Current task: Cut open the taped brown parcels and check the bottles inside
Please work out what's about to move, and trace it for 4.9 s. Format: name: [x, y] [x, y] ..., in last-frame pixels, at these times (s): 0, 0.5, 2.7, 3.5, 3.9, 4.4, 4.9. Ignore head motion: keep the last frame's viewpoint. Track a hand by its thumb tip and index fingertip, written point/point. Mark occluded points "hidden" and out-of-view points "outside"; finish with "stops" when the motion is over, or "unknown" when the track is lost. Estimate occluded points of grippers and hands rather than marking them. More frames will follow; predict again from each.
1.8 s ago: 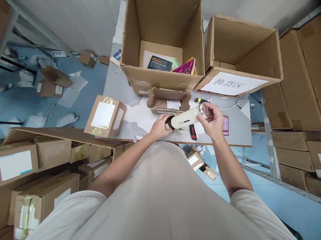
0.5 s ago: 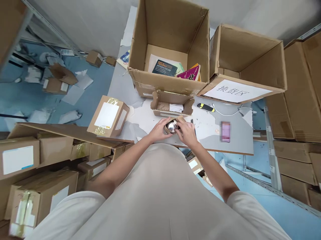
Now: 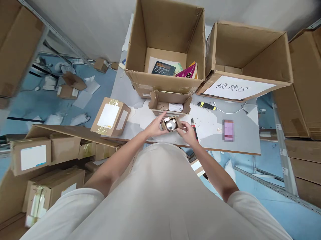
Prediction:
small bottle packaging box: [170, 125] [171, 126] [224, 72] [227, 71] hidden hidden hidden
opened brown cardboard parcel: [170, 103] [170, 103] [170, 102] [168, 120] [168, 121] [222, 174] [221, 195]
left hand: [169, 133]/[167, 113] [171, 133]/[170, 126] [160, 113]/[162, 110] [154, 121]/[152, 115] [156, 127]/[155, 119] [208, 164]/[213, 153] [221, 176]/[224, 166]
right hand: [178, 128]/[179, 121] [173, 135]/[173, 128] [236, 61]/[237, 63] [180, 130]/[184, 124] [176, 139]/[181, 133] [206, 193]/[213, 193] [210, 205]/[216, 213]

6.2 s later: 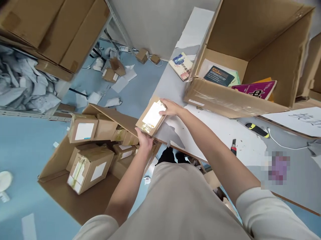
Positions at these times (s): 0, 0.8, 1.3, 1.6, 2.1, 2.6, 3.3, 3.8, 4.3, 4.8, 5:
brown parcel with yellow tape: [152, 116] [208, 136] [205, 136] [208, 135] [206, 136] [205, 136] [209, 137] [206, 133] [208, 134] [206, 136] [204, 135]
left hand: [136, 127]/[142, 123] [198, 142]/[195, 125] [193, 140]/[193, 130] [194, 141]/[191, 133] [194, 133]/[190, 136] [191, 145]/[191, 138] [195, 138]/[191, 136] [191, 142]/[189, 132] [192, 137]/[190, 135] [189, 132]/[188, 135] [185, 138]/[186, 132]
right hand: [160, 114]/[160, 98] [223, 154]/[235, 142] [216, 153]/[220, 143] [219, 153]/[218, 147] [223, 149]/[217, 147] [213, 156]/[216, 147] [229, 148]/[224, 153] [217, 154]/[219, 145] [220, 151]/[218, 151] [225, 147]/[220, 152] [224, 154]/[220, 147]

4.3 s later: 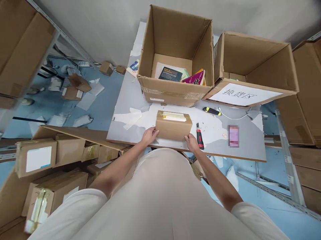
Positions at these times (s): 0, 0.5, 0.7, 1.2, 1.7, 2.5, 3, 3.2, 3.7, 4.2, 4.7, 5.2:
red and black utility knife: [200, 137] [200, 137] [200, 137] [200, 137] [200, 137] [205, 129] [163, 119] [155, 118] [165, 115] [198, 117] [213, 128] [212, 125]
left hand: [158, 131]/[158, 131] [156, 128]/[157, 131] [155, 134]/[156, 129] [160, 137]/[159, 130] [158, 126]/[158, 129] [158, 127]/[156, 124] [166, 138]/[170, 130] [166, 137]/[170, 130] [167, 137]/[170, 129] [162, 133]/[169, 129] [168, 132]/[170, 121] [169, 134]/[169, 114]
right hand: [185, 136]/[185, 138] [188, 133]/[187, 138] [191, 139]/[188, 134] [185, 141]/[185, 134] [190, 129]/[189, 132] [201, 136]/[204, 130] [176, 129]/[165, 125] [176, 128]/[165, 125] [178, 127]/[167, 123] [207, 132]/[192, 127] [206, 138]/[205, 130] [199, 136]/[197, 129]

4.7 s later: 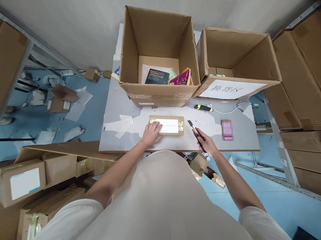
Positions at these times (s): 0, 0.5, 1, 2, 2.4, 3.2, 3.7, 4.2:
red and black utility knife: [197, 135] [195, 133] [192, 129] [180, 143] [185, 141] [186, 130] [189, 136] [187, 133]
left hand: [161, 136]/[161, 125] [163, 137]/[160, 117] [162, 135]/[160, 117] [159, 136]/[156, 127] [160, 133]/[158, 124] [152, 130]/[146, 130] [161, 136]/[158, 117] [163, 137]/[159, 117]
right hand: [199, 137]/[198, 129] [192, 136]/[191, 129] [193, 137]/[189, 129] [177, 131]/[179, 129] [180, 137]/[181, 136] [186, 124]/[187, 124] [187, 135]/[188, 129] [187, 134]/[187, 127]

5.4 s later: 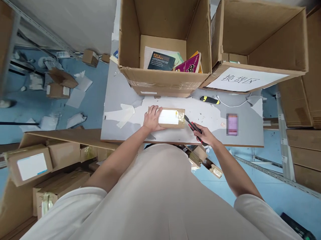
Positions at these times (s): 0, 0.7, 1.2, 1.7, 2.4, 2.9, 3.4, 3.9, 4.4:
red and black utility knife: [196, 130] [198, 133] [187, 126] [190, 124] [192, 129] [193, 110] [170, 113] [167, 112] [169, 114]
left hand: [166, 128]/[162, 108] [166, 129]/[161, 106] [154, 126]/[153, 121] [153, 123]/[154, 126] [155, 132]/[154, 129] [162, 124]/[158, 115] [162, 123]/[166, 121] stops
right hand: [193, 132]/[191, 124] [195, 137]/[196, 131] [184, 127]/[185, 124] [186, 126]/[187, 123] [186, 131]/[188, 130] [188, 114]/[191, 115] [173, 117]/[167, 111] [172, 116]/[163, 110] [170, 116]/[163, 111]

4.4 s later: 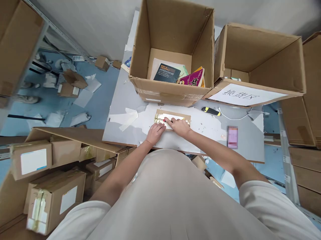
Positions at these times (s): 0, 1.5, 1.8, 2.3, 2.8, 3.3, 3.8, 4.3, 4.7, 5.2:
red and black utility knife: [171, 122] [170, 122] [170, 122] [198, 129] [201, 137] [199, 136] [198, 137] [201, 138] [203, 148] [183, 133]
left hand: [163, 130]/[167, 128] [165, 130]/[167, 128] [165, 130]/[167, 128] [165, 131]/[167, 129] [167, 132]/[167, 128] [170, 134]/[169, 113] [169, 134]/[169, 113] [170, 132]/[170, 112] [171, 132]/[168, 111] [163, 138]/[162, 129]
right hand: [171, 124]/[165, 118] [172, 125]/[166, 119] [173, 125]/[167, 120] [201, 132]/[192, 126] [202, 139]/[204, 131] [198, 137]/[200, 130] [197, 137]/[198, 130] [198, 138]/[195, 131] [201, 147]/[200, 140] [179, 132]/[181, 131]

